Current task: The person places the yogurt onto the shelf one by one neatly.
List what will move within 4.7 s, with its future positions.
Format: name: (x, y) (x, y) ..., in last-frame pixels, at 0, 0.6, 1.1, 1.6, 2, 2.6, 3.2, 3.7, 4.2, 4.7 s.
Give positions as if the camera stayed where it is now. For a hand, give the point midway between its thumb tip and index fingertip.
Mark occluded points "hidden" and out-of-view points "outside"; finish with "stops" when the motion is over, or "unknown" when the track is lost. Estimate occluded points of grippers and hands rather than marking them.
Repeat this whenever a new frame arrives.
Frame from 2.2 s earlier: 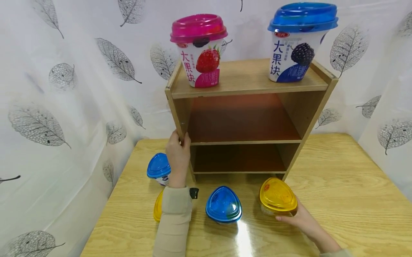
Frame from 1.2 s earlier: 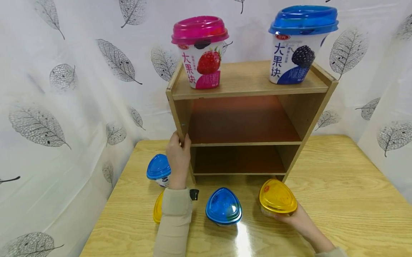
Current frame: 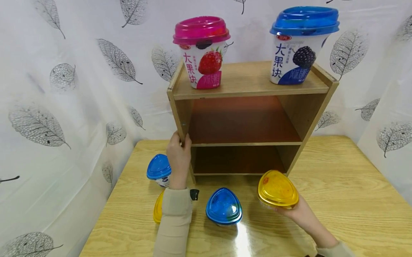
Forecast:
yogurt cup with yellow lid: (277, 191) (276, 185) (276, 181) (276, 180) (275, 177) (274, 174) (273, 168) (273, 164) (273, 160) (271, 155)
right hand: (277, 198) (274, 193) (273, 189) (274, 187) (274, 184) (272, 180) (271, 173) (271, 170) (271, 166) (269, 162)

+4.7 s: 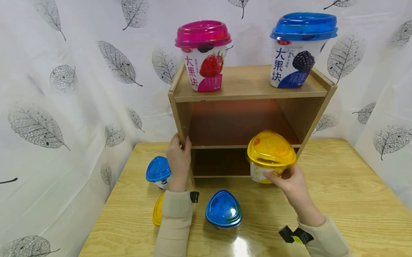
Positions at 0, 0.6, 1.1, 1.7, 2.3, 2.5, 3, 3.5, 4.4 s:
yogurt cup with yellow lid: (270, 157) (269, 147) (266, 138) (257, 133) (245, 128) (240, 127) (233, 125) (228, 123) (225, 122)
right hand: (269, 164) (267, 153) (263, 145) (255, 138) (244, 132) (240, 131) (233, 127) (230, 123) (229, 121)

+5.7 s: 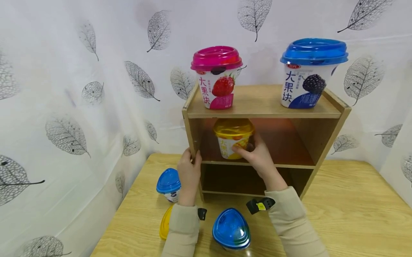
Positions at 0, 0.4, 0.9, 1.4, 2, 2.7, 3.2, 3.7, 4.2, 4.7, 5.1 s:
yogurt cup with yellow lid: (234, 138) (232, 138) (230, 138) (229, 138) (223, 137) stops
right hand: (238, 138) (237, 138) (236, 139) (237, 140) (232, 141) (254, 143) (317, 167) (302, 180) (298, 182) stops

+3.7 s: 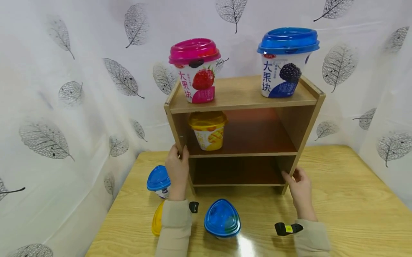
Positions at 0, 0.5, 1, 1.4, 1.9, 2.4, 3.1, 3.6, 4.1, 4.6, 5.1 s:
left hand: (183, 147) (183, 147) (184, 147) (185, 147) (187, 164) (217, 195) (229, 210) (228, 209) stops

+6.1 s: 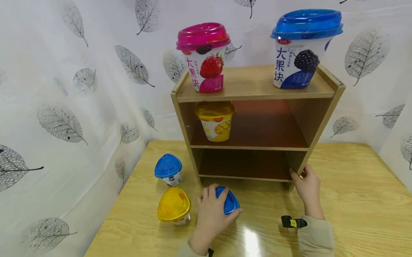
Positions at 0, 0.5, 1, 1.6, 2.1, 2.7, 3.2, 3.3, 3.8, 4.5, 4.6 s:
left hand: (236, 200) (236, 202) (231, 200) (222, 199) (219, 199) (213, 197) (212, 194) (212, 195) (216, 203) (221, 205) (221, 205)

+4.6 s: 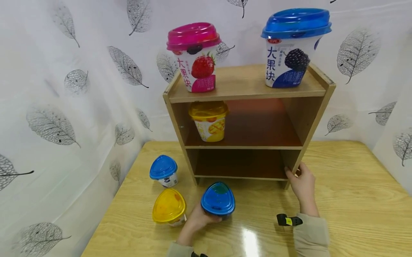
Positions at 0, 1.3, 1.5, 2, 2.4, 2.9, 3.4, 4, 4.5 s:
yogurt cup with blue lid: (218, 201) (222, 197) (224, 193) (230, 182) (235, 172) (245, 157) (252, 139) (253, 129) (255, 126)
left hand: (216, 206) (222, 202) (224, 199) (229, 188) (234, 179) (245, 164) (251, 148) (250, 139) (252, 137)

